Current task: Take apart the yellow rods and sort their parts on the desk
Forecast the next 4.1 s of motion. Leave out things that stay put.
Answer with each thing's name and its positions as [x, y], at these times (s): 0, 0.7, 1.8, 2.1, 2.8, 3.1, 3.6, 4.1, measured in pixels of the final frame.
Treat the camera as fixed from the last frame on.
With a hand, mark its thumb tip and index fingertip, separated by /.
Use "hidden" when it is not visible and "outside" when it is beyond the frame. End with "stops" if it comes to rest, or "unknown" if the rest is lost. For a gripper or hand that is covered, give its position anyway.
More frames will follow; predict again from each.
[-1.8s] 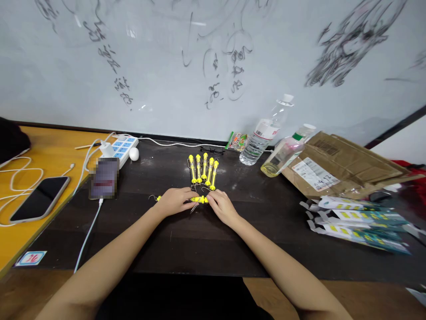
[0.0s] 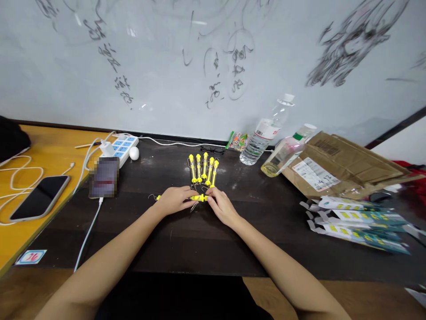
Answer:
small round yellow cap nut: [207, 198] [207, 199] [207, 200] [207, 198] [208, 197] [215, 192] stops
right hand: [249, 192]/[247, 192] [249, 190]/[250, 198] [249, 191]/[249, 196] [246, 195]/[246, 194] [247, 195]/[249, 194] [253, 188]/[255, 189] [256, 188]/[255, 186] [254, 185]/[250, 184]

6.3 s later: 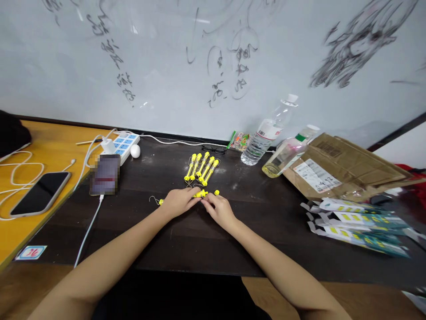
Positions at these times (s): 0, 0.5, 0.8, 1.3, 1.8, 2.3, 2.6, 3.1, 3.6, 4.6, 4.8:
yellow plastic sleeve: [202, 194] [201, 192] [202, 192] [202, 193] [203, 192] [205, 195] [203, 194] [203, 194] [205, 196] [207, 205] [207, 204]
left hand: [240, 194]/[239, 187] [239, 192]/[240, 184] [240, 193]/[242, 183] [240, 193]/[242, 184] [241, 192]/[243, 183] [241, 194]/[244, 185] [240, 193]/[243, 184] [240, 193]/[244, 186] [243, 196]/[243, 188] [245, 204]/[238, 202] [245, 203]/[238, 201]
right hand: [243, 195]/[245, 200] [243, 196]/[245, 200] [244, 196]/[243, 199] [244, 199]/[243, 201] [245, 197]/[244, 201] [245, 200]/[243, 202] [244, 199]/[243, 201] [251, 194]/[250, 190] [245, 194]/[245, 191] [251, 197]/[244, 197] [250, 198]/[244, 196]

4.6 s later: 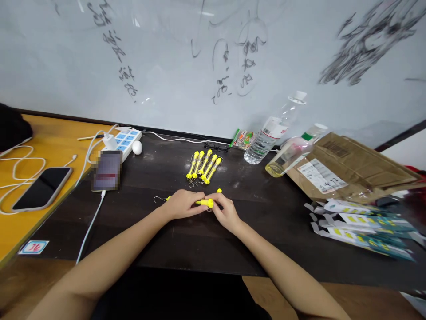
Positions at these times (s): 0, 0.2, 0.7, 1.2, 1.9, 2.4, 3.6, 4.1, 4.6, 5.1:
yellow plastic sleeve: [208, 203] [209, 202] [209, 201] [209, 199] [208, 198] [205, 193] [204, 191] [208, 199] stops
left hand: [248, 202]/[240, 200] [247, 201]/[240, 199] [249, 201]/[240, 201] [248, 199]/[239, 200] [248, 198]/[239, 198] [245, 191]/[241, 192] [244, 187]/[239, 195] [250, 197]/[242, 202] stops

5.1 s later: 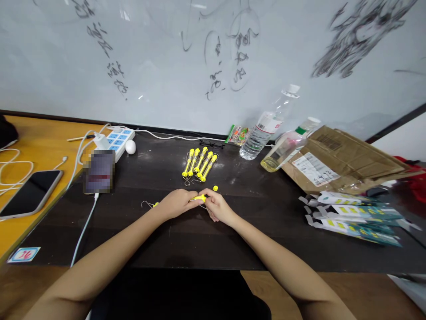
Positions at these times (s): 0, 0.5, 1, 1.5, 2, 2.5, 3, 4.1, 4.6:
yellow rod with metal hook: [180, 201] [177, 198] [175, 208] [181, 214] [182, 201] stops
yellow plastic sleeve: [201, 198] [197, 192] [199, 207] [206, 216] [206, 201] [205, 199] [211, 193] hidden [225, 187]
bent metal wire clip: [206, 207] [202, 207] [203, 201] [162, 194] stops
left hand: [243, 196]/[235, 198] [241, 190]/[232, 192] [239, 194]/[234, 194] [239, 211]/[242, 205] [240, 195]/[241, 193] [238, 195]/[241, 190] [237, 194]/[241, 190] [239, 195]/[243, 190] [240, 196]/[243, 192]
right hand: [243, 192]/[240, 193] [241, 191]/[242, 192] [245, 186]/[246, 187] [216, 183]/[206, 179] [248, 195]/[246, 192] [249, 195]/[246, 190] [255, 186]/[252, 182] [251, 193]/[248, 189] [248, 194]/[247, 194]

